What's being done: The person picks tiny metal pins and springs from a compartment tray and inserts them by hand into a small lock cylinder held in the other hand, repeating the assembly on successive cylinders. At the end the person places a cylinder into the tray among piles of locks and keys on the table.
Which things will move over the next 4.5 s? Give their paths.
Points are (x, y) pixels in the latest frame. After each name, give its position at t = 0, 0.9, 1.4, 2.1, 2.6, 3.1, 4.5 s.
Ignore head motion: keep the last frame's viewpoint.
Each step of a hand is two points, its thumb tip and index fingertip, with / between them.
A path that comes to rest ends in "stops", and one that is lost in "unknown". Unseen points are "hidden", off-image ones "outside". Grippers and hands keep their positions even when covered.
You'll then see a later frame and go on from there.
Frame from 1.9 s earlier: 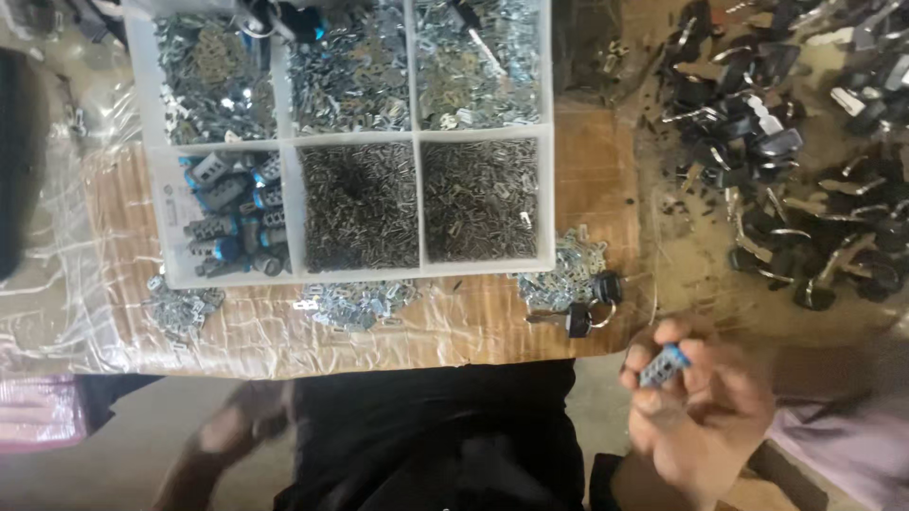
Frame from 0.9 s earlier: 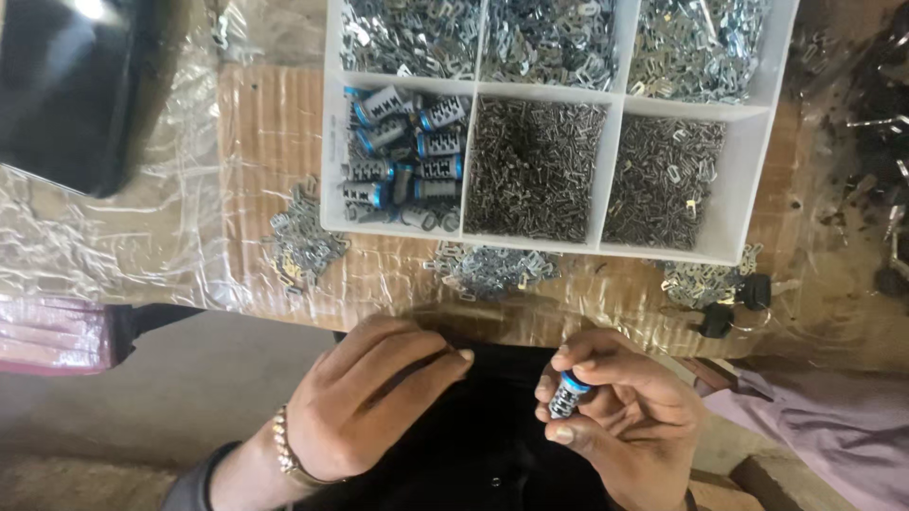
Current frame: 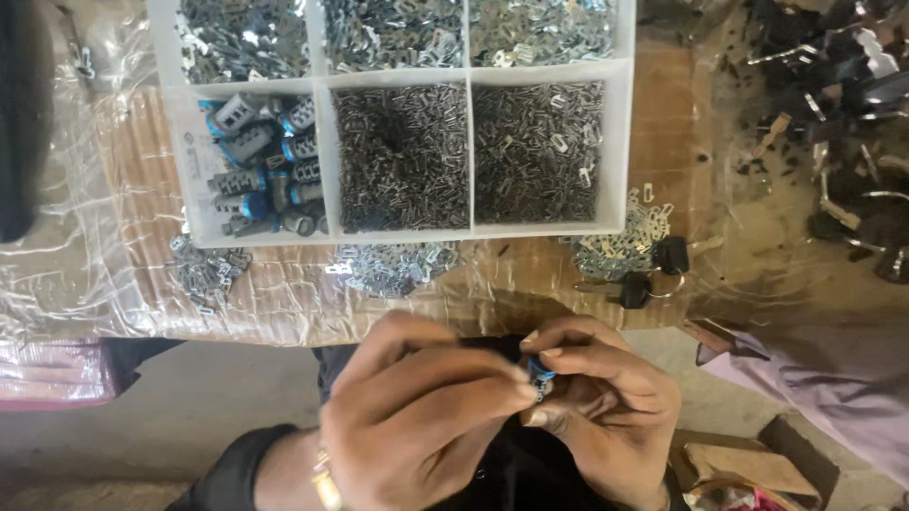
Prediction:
grey lock cylinder with blue cap: (540, 378) (585, 382) (609, 384) (588, 401) (543, 381) (539, 385) (538, 373)
left hand: (514, 386)/(509, 381) (521, 433)/(522, 383) (551, 322)/(551, 238) (472, 363)/(479, 346) (401, 397)/(399, 383) (517, 406)/(523, 383) (518, 385)/(510, 367)
right hand: (534, 406)/(554, 353) (540, 436)/(539, 402) (608, 418)/(635, 362) (578, 427)/(603, 385) (536, 411)/(558, 353) (532, 410)/(545, 366) (534, 411)/(547, 356)

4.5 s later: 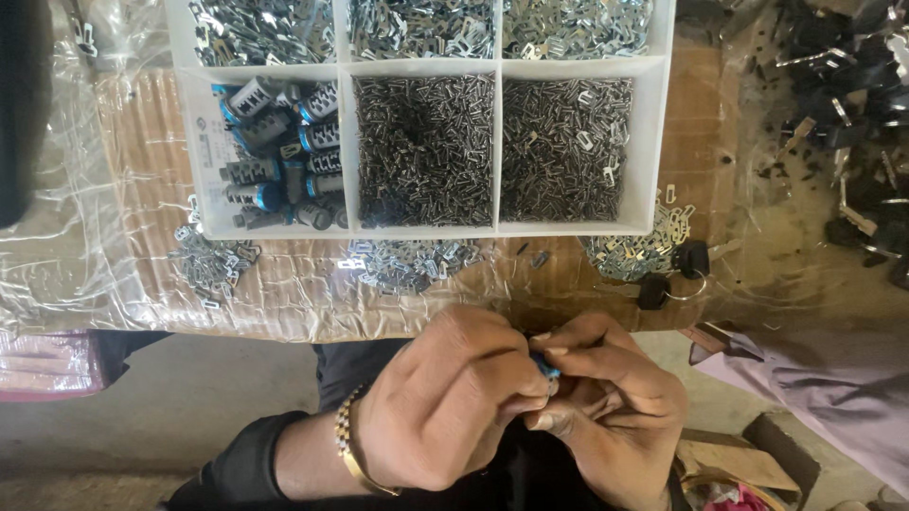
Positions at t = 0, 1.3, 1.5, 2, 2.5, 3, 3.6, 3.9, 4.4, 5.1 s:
grey lock cylinder with blue cap: (547, 373) (492, 433) (480, 386) (488, 409) (506, 378) (564, 392) (552, 393) (539, 387) (497, 383) (500, 387)
left hand: (532, 386)/(527, 368) (443, 451)/(443, 399) (367, 361)/(314, 308) (355, 350)/(319, 296) (462, 404)/(447, 394) (507, 369)/(502, 305) (466, 351)/(470, 300) (395, 356)/(402, 323) (441, 454)/(448, 414) (283, 335)/(256, 328)
right hand: (542, 411)/(557, 356) (501, 426)/(500, 380) (479, 414)/(482, 362) (490, 432)/(490, 373) (509, 406)/(518, 351) (561, 420)/(573, 370) (543, 420)/(566, 361) (537, 419)/(555, 348) (501, 416)/(508, 376) (508, 419)/(504, 359)

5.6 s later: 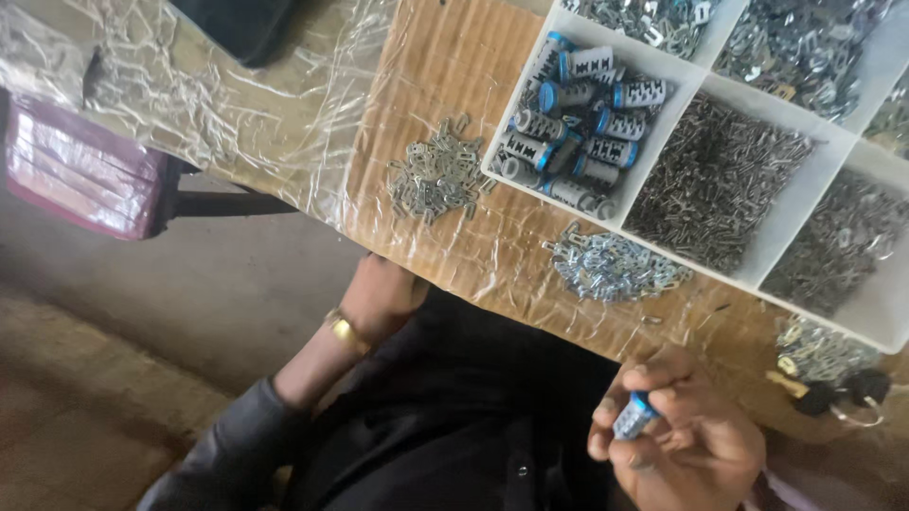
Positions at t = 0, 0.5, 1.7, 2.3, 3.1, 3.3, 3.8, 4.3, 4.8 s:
grey lock cylinder with blue cap: (633, 417) (615, 432) (603, 418) (818, 506) (601, 391) (590, 393) (576, 453) (567, 439) outside
pair of black-headed keys on a ring: (838, 395) (838, 395) (838, 395) (854, 395) (463, 330) (522, 357) (565, 461) (560, 449) outside
left hand: (432, 264)/(434, 241) (443, 255)/(444, 221) (571, 449)/(605, 437) (759, 421)/(791, 389) (529, 377)/(504, 349) (549, 391)/(533, 370) (541, 455)/(533, 438) (516, 456)/(508, 441) (605, 217)/(620, 209)
right hand: (623, 448)/(662, 409) (597, 451)/(640, 410) (587, 440)/(616, 405) outside/(833, 499) (613, 402)/(621, 377) (621, 409)/(620, 387) (595, 451)/(600, 443) (589, 445)/(587, 427) (646, 447)/(684, 374)

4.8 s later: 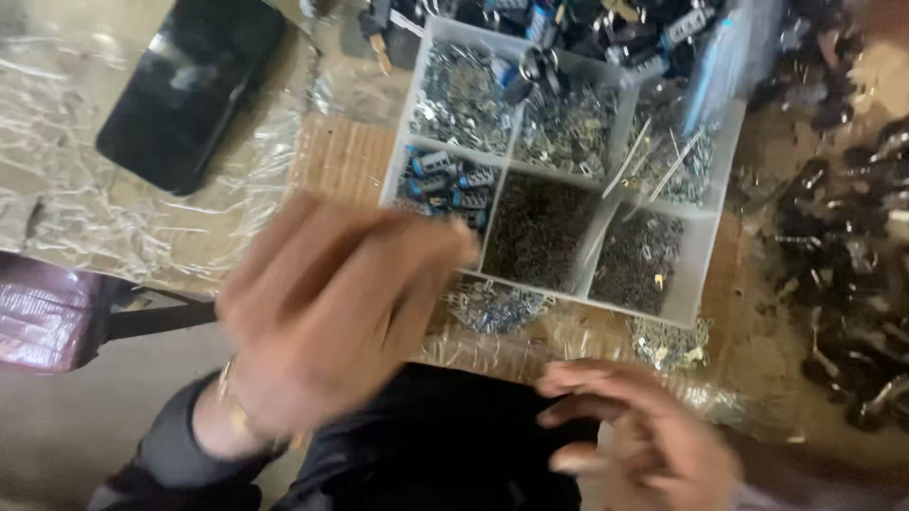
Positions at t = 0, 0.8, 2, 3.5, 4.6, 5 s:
grey lock cylinder with blue cap: hidden (625, 217) (639, 218) (632, 223) (613, 256) (615, 259)
left hand: (450, 264)/(455, 256) (525, 229)/(533, 212) (574, 238)/(561, 225) (564, 225)/(572, 207) (593, 248)/(559, 218) (604, 249)/(566, 222)
right hand: (569, 458)/(581, 384) (616, 240)/(641, 190) (616, 244)/(662, 191) (605, 226)/(643, 177) (606, 271)/(635, 226) (600, 271)/(633, 238)

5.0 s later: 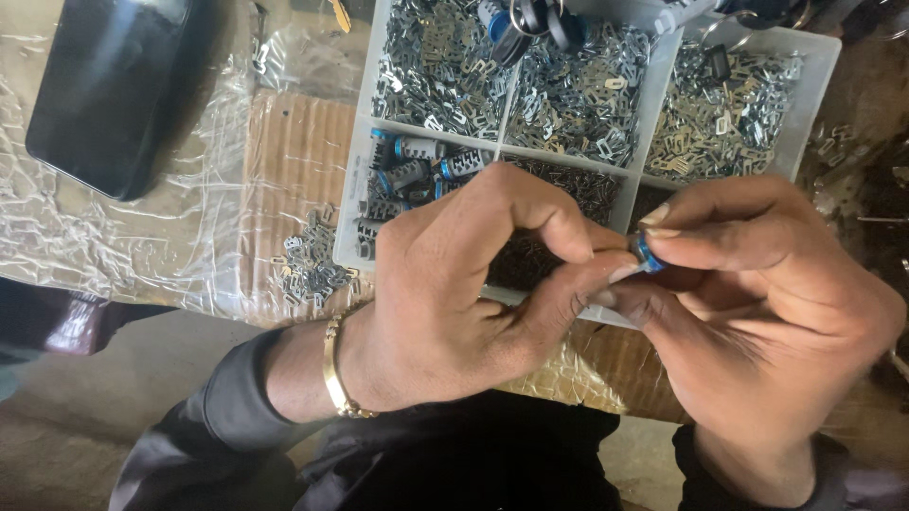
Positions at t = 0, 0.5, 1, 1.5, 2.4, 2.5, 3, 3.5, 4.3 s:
grey lock cylinder with blue cap: (641, 257) (673, 209) (648, 248) (660, 222) (632, 477) (637, 484) (710, 447) (793, 376) outside
left hand: (623, 261)/(572, 233) (585, 231)/(591, 201) (609, 259)/(562, 225) (562, 222)/(574, 212) (848, 263)/(880, 262) (870, 252)/outside (518, 488)/(554, 465) (574, 474)/(595, 459) (619, 411)/(641, 339)
right hand: (622, 269)/(665, 233) (647, 245)/(710, 185) (642, 258)/(693, 224) (644, 243)/(711, 193) (614, 497)/(661, 476) (616, 496)/(664, 475) (692, 472)/(757, 455) (758, 409)/(842, 394) outside

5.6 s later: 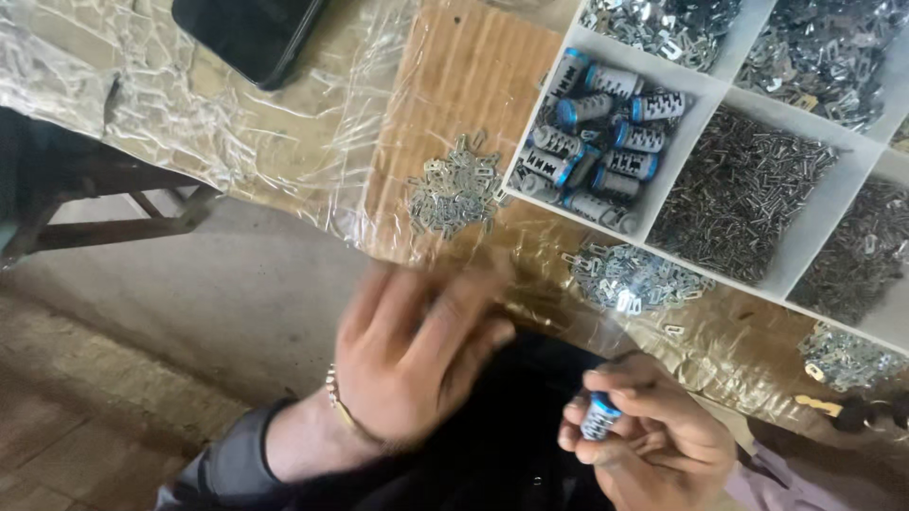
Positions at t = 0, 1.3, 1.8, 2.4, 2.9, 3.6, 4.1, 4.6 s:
grey lock cylinder with blue cap: (599, 417) (601, 465) (651, 442) (669, 467) (668, 467) (592, 412) (550, 399) (629, 447)
left hand: (504, 344)/(501, 290) (609, 460)/(640, 435) (585, 386)/(596, 377) (666, 450)/(715, 430) (583, 397)/(605, 387) (579, 422)/(615, 414) (494, 323)/(488, 255) (499, 326)/(511, 287)
right hand: (584, 438)/(616, 396) (605, 479)/(639, 447) (630, 466)/(685, 422) (667, 495)/(692, 454) (653, 489)/(698, 448) (586, 448)/(616, 405) (547, 433)/(566, 383) (614, 476)/(653, 424)

